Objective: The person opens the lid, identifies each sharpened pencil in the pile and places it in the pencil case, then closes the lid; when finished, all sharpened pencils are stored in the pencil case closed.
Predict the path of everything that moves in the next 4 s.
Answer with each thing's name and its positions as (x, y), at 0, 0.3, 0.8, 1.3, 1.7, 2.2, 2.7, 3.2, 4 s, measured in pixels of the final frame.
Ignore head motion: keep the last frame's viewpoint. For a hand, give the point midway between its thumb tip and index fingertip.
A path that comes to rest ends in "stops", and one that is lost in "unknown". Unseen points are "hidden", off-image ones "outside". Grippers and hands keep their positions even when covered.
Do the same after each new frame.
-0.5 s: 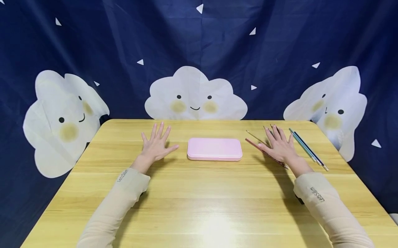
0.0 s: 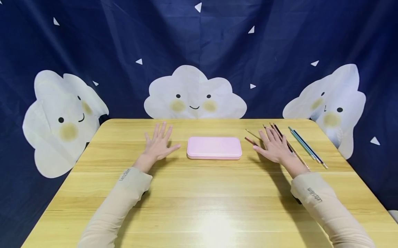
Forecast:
left hand: (174, 135) (180, 137) (190, 144) (195, 148) stops
right hand: (256, 138) (245, 139) (223, 144) (213, 150) (212, 150) (212, 151) (227, 145) (235, 124) (235, 144)

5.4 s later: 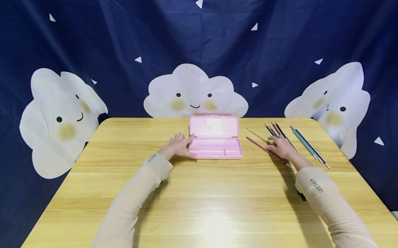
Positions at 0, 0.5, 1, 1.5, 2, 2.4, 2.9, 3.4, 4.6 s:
yellow pencil: (267, 142) (268, 142) (266, 138) (245, 137) (227, 142) (218, 146) (215, 147) (214, 147) hidden
right hand: (267, 143) (269, 145) (269, 141) (253, 140) (232, 142) (225, 145) (218, 147) (221, 144) (255, 139)

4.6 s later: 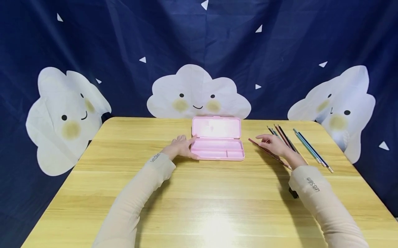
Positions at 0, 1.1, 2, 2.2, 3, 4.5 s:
dark blue pencil: (273, 132) (273, 132) (275, 142) (276, 142) (257, 136) (218, 145)
right hand: (257, 141) (280, 143) (280, 146) (280, 145) (263, 140) (224, 145)

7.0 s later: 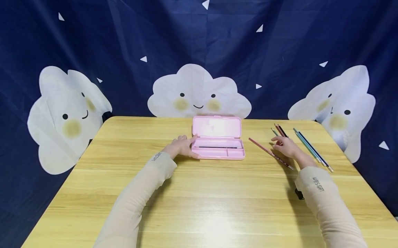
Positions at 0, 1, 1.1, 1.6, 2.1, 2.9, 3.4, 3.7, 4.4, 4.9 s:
teal pencil: (277, 134) (277, 134) (277, 134) (281, 142) (278, 143) (263, 139) (249, 140) (241, 140) (225, 144) (221, 144)
right hand: (272, 143) (283, 144) (283, 144) (283, 147) (280, 146) (263, 141) (252, 141) (245, 142) (229, 143) (224, 144)

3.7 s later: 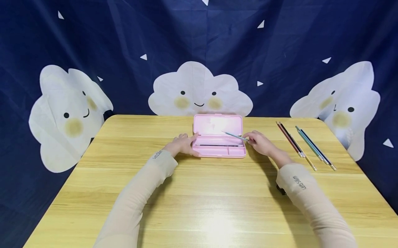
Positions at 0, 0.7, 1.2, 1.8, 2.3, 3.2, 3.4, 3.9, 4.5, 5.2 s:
teal pencil: (241, 138) (226, 142) (222, 143) (218, 144) stops
right hand: (246, 140) (230, 141) (225, 143) (222, 145) (228, 140) (256, 140) (263, 140) (280, 139) (287, 142) (287, 146)

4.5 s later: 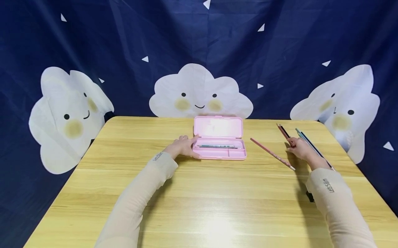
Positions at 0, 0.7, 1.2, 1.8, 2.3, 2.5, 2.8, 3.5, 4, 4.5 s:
red pencil: (289, 140) (283, 142) (276, 137) (257, 134) (239, 139) (235, 139) (227, 141) (219, 144) stops
right hand: (287, 144) (288, 148) (281, 143) (263, 141) (248, 142) (244, 142) (236, 142) (226, 143) (227, 144) (233, 142)

